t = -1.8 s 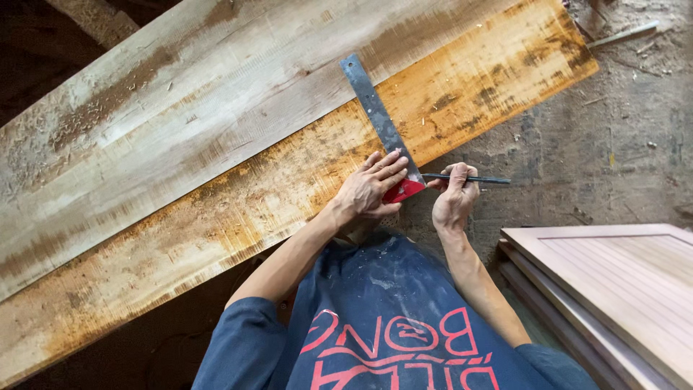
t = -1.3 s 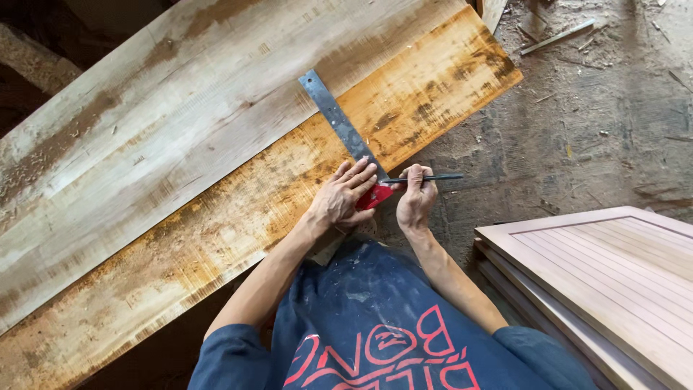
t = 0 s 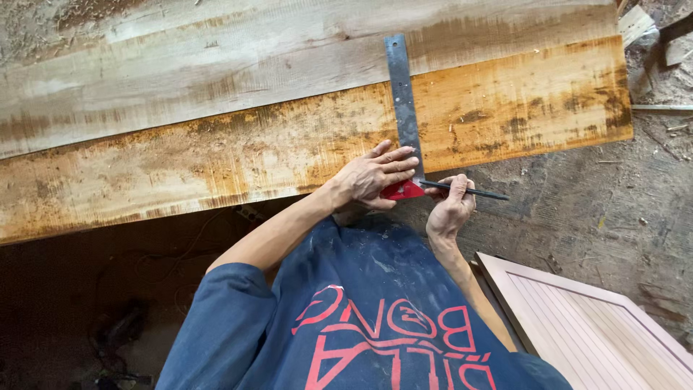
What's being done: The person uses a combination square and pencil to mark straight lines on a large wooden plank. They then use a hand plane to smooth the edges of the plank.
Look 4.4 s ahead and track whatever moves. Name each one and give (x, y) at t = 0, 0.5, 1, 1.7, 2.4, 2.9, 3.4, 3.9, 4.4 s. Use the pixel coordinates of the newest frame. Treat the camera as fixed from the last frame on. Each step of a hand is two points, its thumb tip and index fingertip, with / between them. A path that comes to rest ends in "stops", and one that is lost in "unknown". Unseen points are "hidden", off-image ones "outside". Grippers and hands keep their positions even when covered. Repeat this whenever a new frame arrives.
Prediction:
metal try square with red handle: (406, 117) (406, 120) (406, 117) (409, 115) (409, 113) (411, 116) (409, 116) (410, 117) (374, 49)
black marking pen: (463, 190) (473, 165) (445, 117) (455, 122) (437, 71) (424, 34) (434, 56) (477, 130) (465, 161)
left hand: (393, 206)/(412, 170) (394, 209)/(413, 159) (389, 210)/(417, 145) (391, 205)/(419, 145) (396, 209)/(418, 146) (398, 209)/(419, 147) (396, 206)/(418, 145) (394, 205)/(413, 152) (342, 133)/(334, 120)
right hand: (466, 177)/(448, 182) (459, 149)/(452, 151) (435, 108)/(435, 103) (444, 111)/(444, 107) (427, 64)/(427, 62) (417, 43)/(418, 50) (424, 41)/(419, 48) (462, 126)/(453, 141) (454, 151)/(436, 164)

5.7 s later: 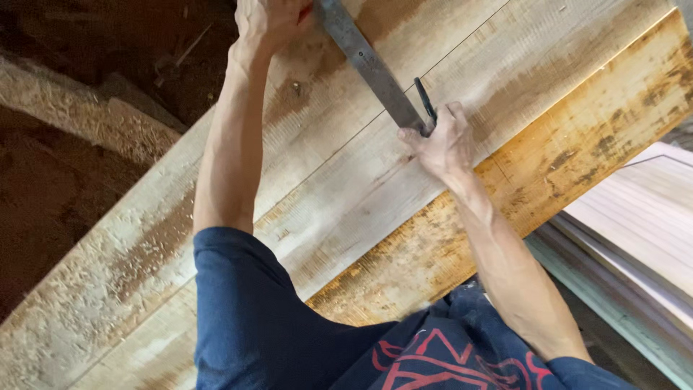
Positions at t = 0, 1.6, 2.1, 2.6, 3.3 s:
metal try square with red handle: (366, 60) hidden hidden (383, 41) (410, 11)
black marking pen: (427, 103) (499, 147) (625, 189) (544, 175) (517, 160)
right hand: (397, 134)/(431, 131) (506, 132)/(492, 154) (646, 177)/(616, 179) (561, 161)/(536, 165) (530, 151)/(497, 146)

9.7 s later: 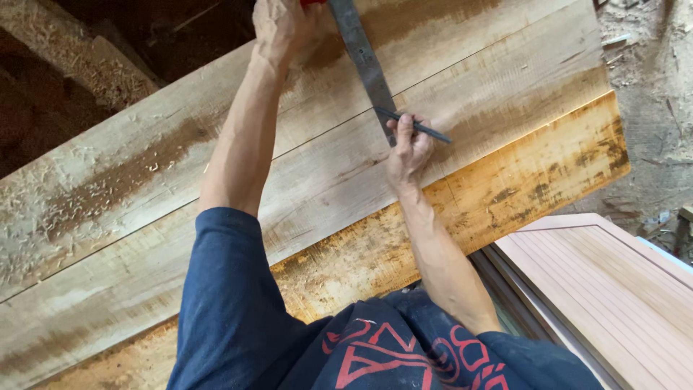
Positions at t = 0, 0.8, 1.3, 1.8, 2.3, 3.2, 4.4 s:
metal try square with red handle: hidden (368, 69) (369, 77) (368, 70) (366, 59) (354, 53) (359, 57)
black marking pen: (414, 125) (432, 100) (430, 129) (438, 165) (440, 129) (440, 125) (472, 106)
right hand: (407, 118)/(401, 120) (420, 93)/(418, 88) (417, 118)/(419, 126) (427, 151)/(426, 151) (427, 122)/(425, 117) (429, 118)/(429, 110) (460, 97)/(456, 96)

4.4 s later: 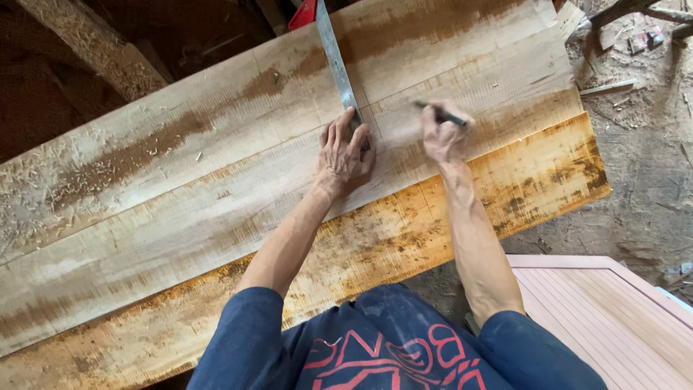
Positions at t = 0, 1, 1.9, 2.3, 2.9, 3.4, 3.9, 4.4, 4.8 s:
metal try square with red handle: (337, 63) (335, 65) (339, 65) (343, 77) (321, 79) (289, 60) (317, 107) (353, 146) (356, 141)
black marking pen: (442, 114) (418, 98) (455, 84) (470, 184) (474, 220) (481, 223) (469, 210) (468, 199) (462, 195)
left hand: (369, 147)/(366, 125) (369, 153)/(364, 126) (370, 146)/(366, 125) (373, 143)/(367, 124) (323, 123)/(316, 111) (301, 95)/(305, 114) (340, 146)/(339, 150) (368, 193)/(362, 193) (374, 190)/(358, 188)
right hand: (430, 105)/(428, 105) (404, 86)/(407, 88) (446, 78)/(444, 78) (460, 173)/(458, 170) (464, 215)/(461, 211) (471, 220)/(467, 214) (461, 204)/(458, 195) (454, 197)/(454, 190) (450, 192)/(449, 186)

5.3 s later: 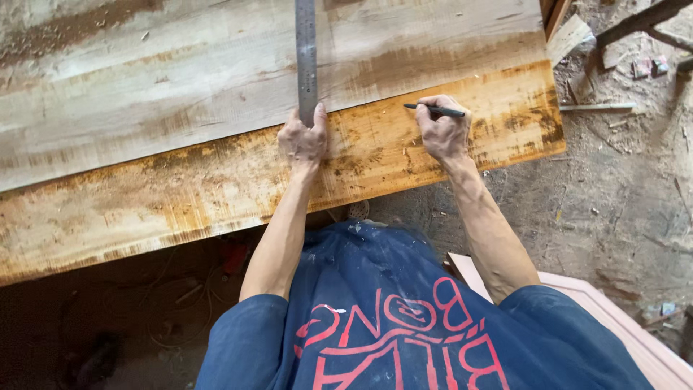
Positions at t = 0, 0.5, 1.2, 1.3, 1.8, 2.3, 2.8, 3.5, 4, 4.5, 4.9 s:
metal try square with red handle: (306, 49) (305, 37) (306, 42) (305, 37) (303, 41) (302, 41) (302, 42) (294, 59) (275, 155) (254, 232) (235, 263)
black marking pen: (435, 109) (459, 112) (422, 85) (434, 77) (462, 75) (493, 78) (470, 101) (488, 136) (404, 84) (305, 180) (321, 229)
left hand: (317, 103)/(304, 104) (318, 104)/(303, 102) (320, 105)/(305, 106) (320, 105)/(305, 106) (318, 106)/(302, 105) (315, 106)/(301, 108) (317, 104)/(302, 109) (293, 128)/(304, 135) (259, 218)/(268, 206) (222, 291)/(233, 293) (175, 306)/(187, 311)
right hand: (423, 103)/(421, 103) (451, 103)/(449, 105) (412, 76)/(410, 75) (421, 72)/(420, 72) (453, 70)/(450, 69) (483, 71)/(479, 72) (461, 96)/(458, 93) (472, 125)/(462, 137) (379, 104)/(384, 92) (291, 201)/(313, 205) (298, 248)/(320, 254)

